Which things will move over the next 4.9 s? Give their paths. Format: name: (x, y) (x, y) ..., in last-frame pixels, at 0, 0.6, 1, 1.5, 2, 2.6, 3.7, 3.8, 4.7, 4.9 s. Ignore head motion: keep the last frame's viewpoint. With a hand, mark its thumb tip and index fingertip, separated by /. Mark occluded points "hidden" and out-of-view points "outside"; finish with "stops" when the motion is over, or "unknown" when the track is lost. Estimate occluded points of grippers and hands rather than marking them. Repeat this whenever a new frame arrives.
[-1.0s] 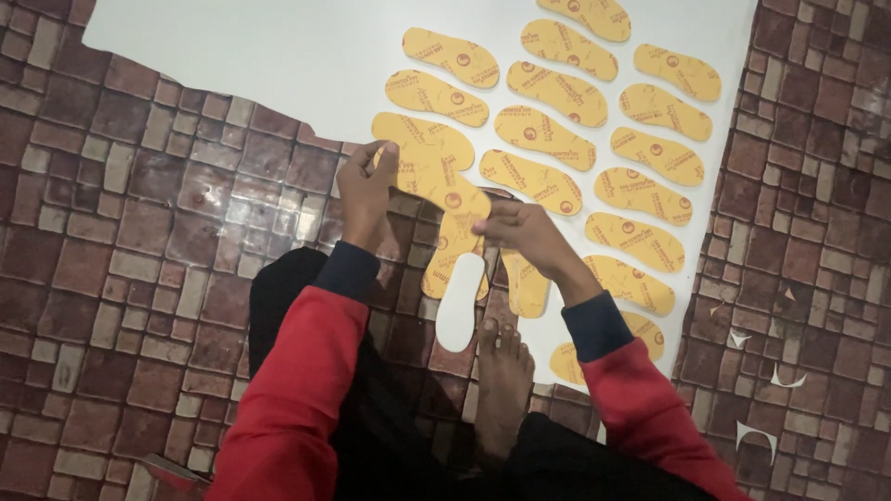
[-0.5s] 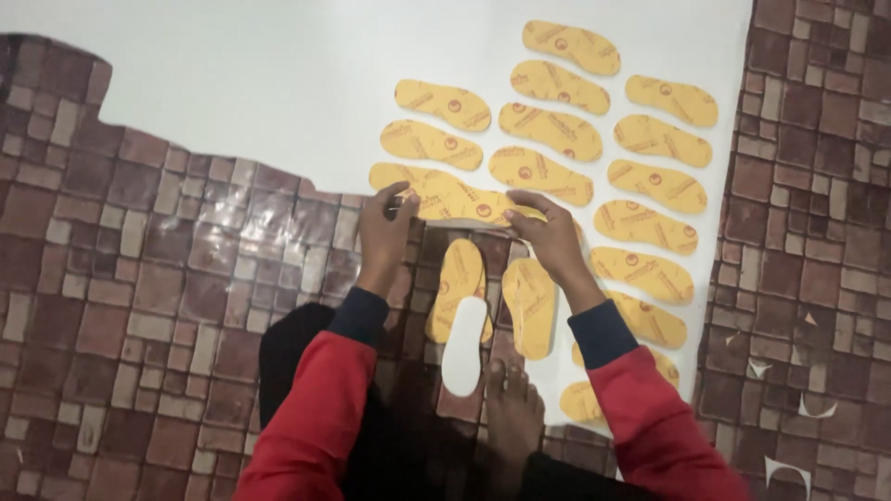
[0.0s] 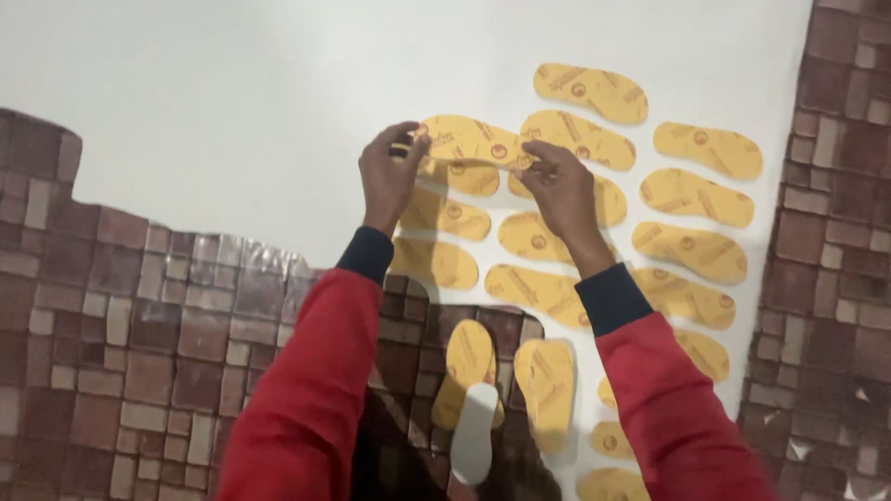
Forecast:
yellow printed insole: (473, 142) (461, 108) (459, 114) (461, 116) (459, 114) (459, 108) (461, 121) stops
yellow printed insole: (464, 369) (464, 369) (464, 369) (464, 369) (464, 369) (464, 369) (464, 369) (464, 369) (479, 346) (482, 326)
left hand: (429, 134)/(418, 123) (414, 92)/(407, 76) (412, 94)/(405, 82) (413, 92)/(407, 86) (411, 90)/(405, 83) (406, 81)/(407, 82) (404, 103)/(397, 93) (404, 181)/(386, 170) (458, 370)/(457, 349) (480, 395)/(460, 339)
right hand: (519, 174)/(528, 146) (494, 129)/(514, 84) (498, 135)/(500, 105) (498, 139)/(500, 111) (500, 129)/(500, 105) (496, 127)/(539, 60) (517, 207)/(510, 194) (505, 262)/(502, 248) (496, 348)/(503, 319) (507, 346)/(514, 313)

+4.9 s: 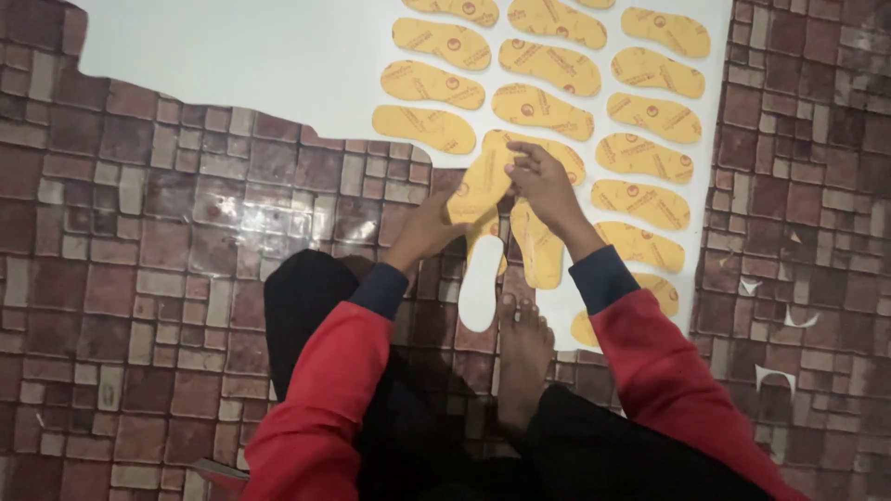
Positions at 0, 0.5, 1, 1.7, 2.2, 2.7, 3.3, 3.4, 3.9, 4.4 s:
yellow printed insole: (482, 178) (444, 188) (446, 194) (456, 199) (437, 203) (427, 216) (413, 209) stops
small white insole: (480, 283) (480, 283) (481, 296) (501, 236) (467, 284) stops
yellow printed insole: (483, 228) (483, 228) (483, 228) (483, 228) (484, 234) (491, 221) (492, 215) (495, 211) (505, 200) (505, 183)
left hand: (485, 226)/(462, 190) (445, 222)/(417, 201) (441, 234)/(415, 214) (452, 224)/(436, 185) (440, 232)/(428, 211) (428, 222)/(408, 205) (475, 231)/(465, 207) (474, 245)/(463, 218) (477, 254)/(457, 212) (453, 209)/(446, 194)
right hand: (508, 167)/(512, 145) (468, 229)/(486, 184) (461, 244)/(478, 188) (491, 221)/(510, 184) (477, 224)/(484, 196) (477, 205)/(472, 174) (519, 203)/(519, 174) (524, 195)/(524, 169) (545, 175)/(550, 156) (553, 179)/(559, 159)

